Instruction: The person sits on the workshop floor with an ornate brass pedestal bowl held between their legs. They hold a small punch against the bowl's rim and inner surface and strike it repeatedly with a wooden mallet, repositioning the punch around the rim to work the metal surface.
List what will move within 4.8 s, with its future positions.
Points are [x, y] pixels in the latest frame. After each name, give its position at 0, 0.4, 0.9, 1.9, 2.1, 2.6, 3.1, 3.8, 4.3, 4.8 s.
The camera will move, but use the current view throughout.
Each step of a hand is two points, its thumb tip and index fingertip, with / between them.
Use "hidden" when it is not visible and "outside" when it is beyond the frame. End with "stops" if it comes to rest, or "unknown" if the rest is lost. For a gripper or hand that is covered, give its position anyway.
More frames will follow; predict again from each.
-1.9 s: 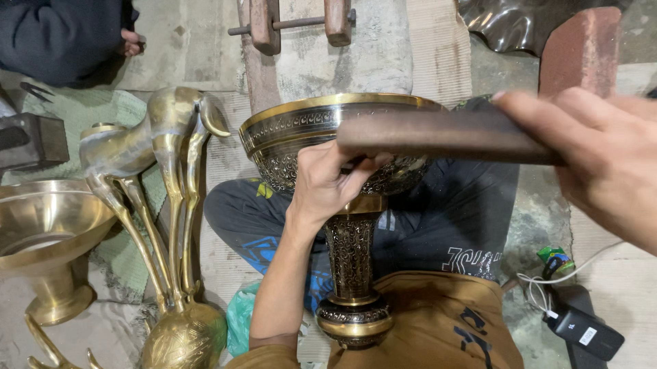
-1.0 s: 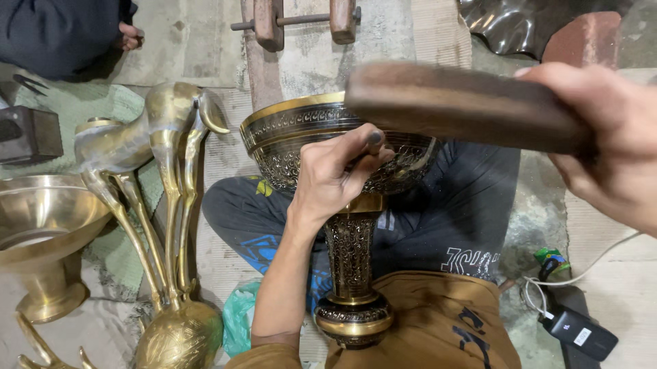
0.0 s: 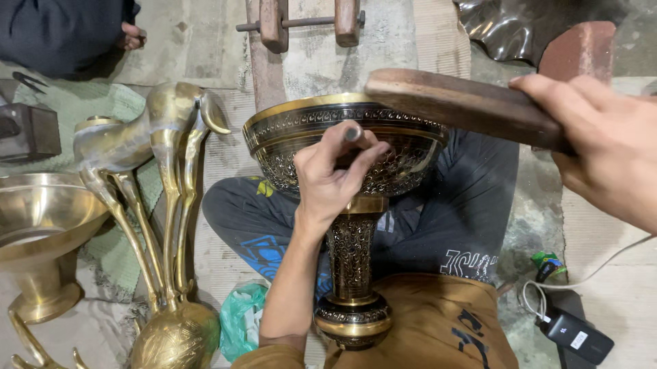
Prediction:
flat wooden mallet: [472, 109] [456, 90] [462, 104] [432, 117] [430, 113] [440, 116] [441, 109] [457, 170] [490, 168] [492, 177]
small orange-handled punch: [352, 140] [359, 142] [349, 145] hidden hidden hidden hidden [406, 129] [414, 132] [417, 136]
left hand: [379, 141]/[361, 121] [383, 149]/[366, 124] [378, 146]/[361, 131] [367, 150]/[361, 143] [371, 148]/[363, 142] [371, 147]/[364, 145] [377, 149]/[364, 153] [402, 149]/[425, 104] [405, 153]/[434, 116] [404, 153]/[435, 119]
right hand: [557, 145]/[520, 79] [534, 130]/[506, 75] [553, 127]/[506, 75] [533, 133]/[480, 72] [532, 126]/[482, 73] [528, 120]/[473, 69] [553, 119]/[494, 63] [479, 219]/[479, 164] [513, 213]/[542, 164] [509, 228]/[518, 169]

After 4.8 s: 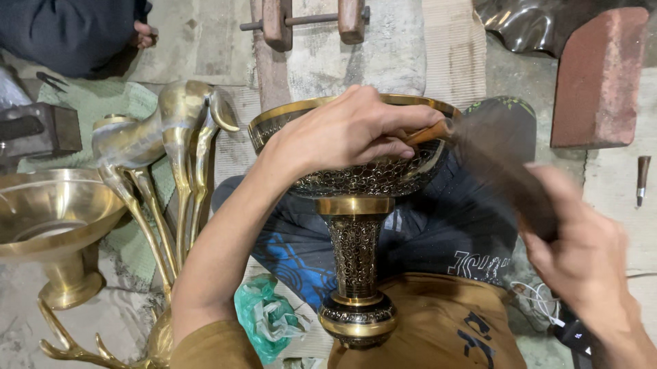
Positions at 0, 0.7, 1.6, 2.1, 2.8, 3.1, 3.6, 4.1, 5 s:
flat wooden mallet: [505, 176] [559, 168] [514, 170] [532, 176] [577, 115] [505, 134] [551, 117] [500, 136] [519, 128]
small orange-handled punch: [424, 135] [431, 136] [435, 129] [441, 125] [399, 123] [400, 127] [403, 121] [398, 125] [402, 109]
left hand: [410, 152]/[444, 118] [411, 158]/[447, 122] [426, 148]/[464, 105] [429, 145]/[464, 103] [399, 145]/[406, 105] [398, 144]/[405, 98] [399, 146]/[405, 101] [398, 144]/[407, 97] [404, 136]/[414, 87]
right hand: [522, 230]/[533, 168] [517, 211]/[557, 172] [517, 219]/[535, 169] [523, 211]/[544, 167] [549, 188]/[576, 127] [588, 184]/[558, 118] [565, 168]/[596, 99] [569, 184]/[544, 121] [570, 172]/[562, 113]

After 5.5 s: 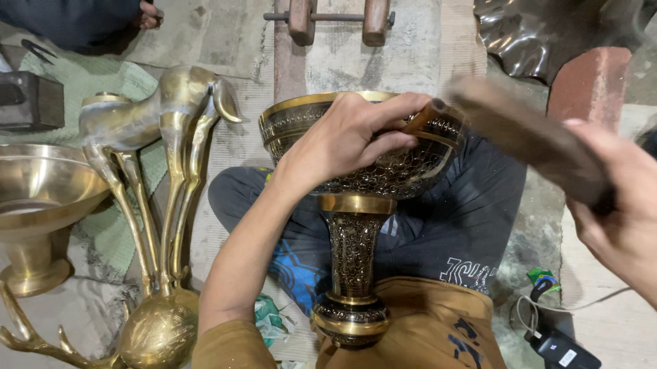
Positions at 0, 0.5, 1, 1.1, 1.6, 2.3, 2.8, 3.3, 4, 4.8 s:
flat wooden mallet: [532, 141] [486, 168] [507, 165] [537, 173] [510, 169] [553, 174] [508, 174] [514, 159] [509, 160] [503, 189]
small orange-handled punch: [421, 118] [415, 142] [414, 141] [419, 140] [418, 142] [421, 142] [417, 142] [419, 130] [416, 133] [412, 167]
left hand: [412, 142]/[429, 96] [404, 163]/[426, 124] [410, 160]/[430, 125] [409, 160]/[430, 126] [410, 161]/[430, 128] [408, 161]/[433, 126] [408, 160]/[436, 125] [409, 153]/[429, 112] [410, 154]/[430, 113] [400, 176]/[429, 152]
right hand: [569, 185]/[589, 132] [522, 218]/[519, 160] [549, 216]/[551, 163] [541, 208]/[564, 150] [549, 218]/[546, 160] [536, 210]/[553, 155] [552, 219]/[547, 167] [551, 208]/[547, 149] [559, 219]/[553, 168] [546, 225]/[553, 173]

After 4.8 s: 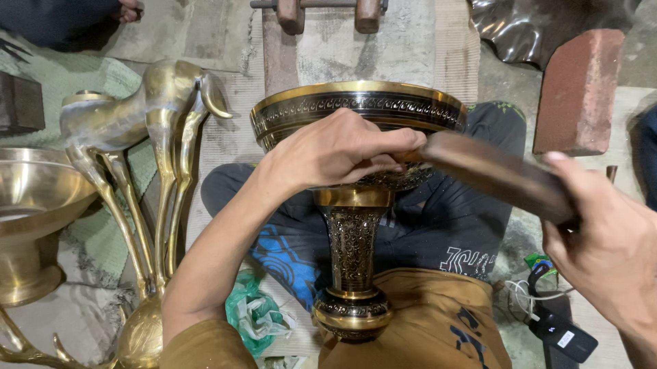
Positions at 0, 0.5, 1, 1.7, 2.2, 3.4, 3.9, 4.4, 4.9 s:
flat wooden mallet: [501, 176] [550, 175] [503, 181] [564, 183] [497, 186] [500, 177] [552, 171] [485, 177] [523, 175]
small orange-handled punch: [410, 157] [414, 156] [412, 157] [418, 156] [417, 154] [424, 139] [430, 148] stops
left hand: [398, 167]/[426, 142] [404, 170]/[430, 146] [397, 170]/[423, 153] [407, 171]/[427, 149] [406, 167]/[428, 152] [414, 157]/[439, 124] [416, 166]/[451, 143] [416, 161]/[439, 130] [412, 163]/[444, 135]
right hand: [544, 211]/[551, 158] [537, 205]/[562, 156] [546, 213]/[548, 172] [525, 209]/[553, 183] [531, 229]/[532, 185] [506, 227]/[522, 174] [511, 217]/[539, 188] [511, 230]/[512, 171] [535, 212]/[558, 166]

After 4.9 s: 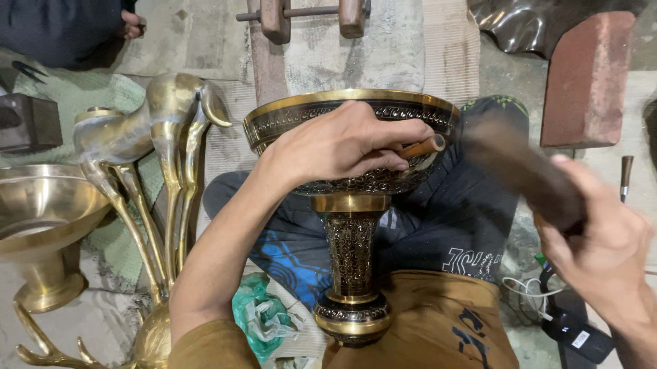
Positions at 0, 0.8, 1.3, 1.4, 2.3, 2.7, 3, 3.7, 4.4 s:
flat wooden mallet: [526, 172] [515, 171] [582, 153] [504, 174] [500, 173] [478, 164] [474, 160] [453, 170] [459, 168]
small orange-handled punch: [419, 149] [423, 143] [428, 143] [425, 144] [421, 144] [352, 162] [357, 164] hidden hidden
left hand: [407, 166]/[437, 136] [411, 161]/[441, 131] [412, 162]/[445, 132] [413, 163]/[439, 136] [408, 162]/[438, 130] [376, 164]/[359, 147] [376, 162]/[361, 152] [358, 171]/[348, 142] [359, 172]/[362, 145]
right hand: [541, 210]/[562, 162] [542, 217]/[552, 170] [528, 202]/[564, 168] [535, 215]/[539, 172] [530, 230]/[528, 170] [522, 214]/[511, 150] [547, 200]/[513, 141] [576, 172]/[511, 129] [569, 173]/[520, 134]

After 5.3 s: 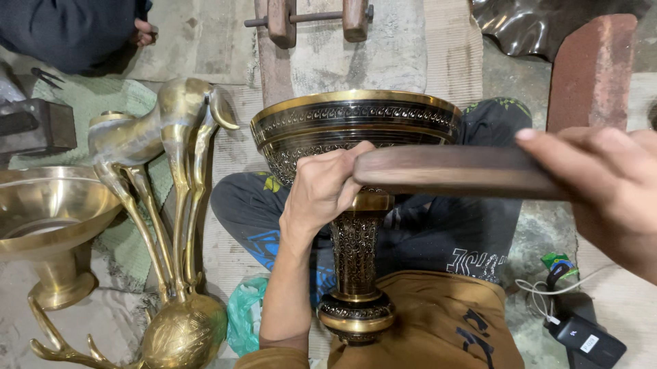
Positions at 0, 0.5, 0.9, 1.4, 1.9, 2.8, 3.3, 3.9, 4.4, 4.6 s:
flat wooden mallet: [467, 171] [465, 166] [474, 143] [456, 173] [523, 146] [561, 212] [482, 191] [510, 201] [491, 198] [493, 199]
small orange-handled punch: hidden hidden [348, 160] [365, 149] [383, 138] [426, 176] [423, 166] stops
left hand: [359, 178]/[368, 146] [361, 173]/[372, 142] [371, 156]/[360, 144] [364, 167]/[359, 143] [393, 160]/[398, 134] [412, 191]/[433, 169] [412, 184]/[436, 155] [412, 186]/[434, 162] [417, 185]/[441, 160] [415, 185]/[442, 160]
right hand: [570, 174]/[525, 133] [584, 175]/[524, 132] [585, 176]/[525, 122] [572, 176]/[534, 125] [509, 197]/[536, 156] [475, 219]/[491, 215] [468, 225]/[490, 198] [476, 231]/[499, 212] [485, 231]/[504, 193] [486, 229]/[504, 193]

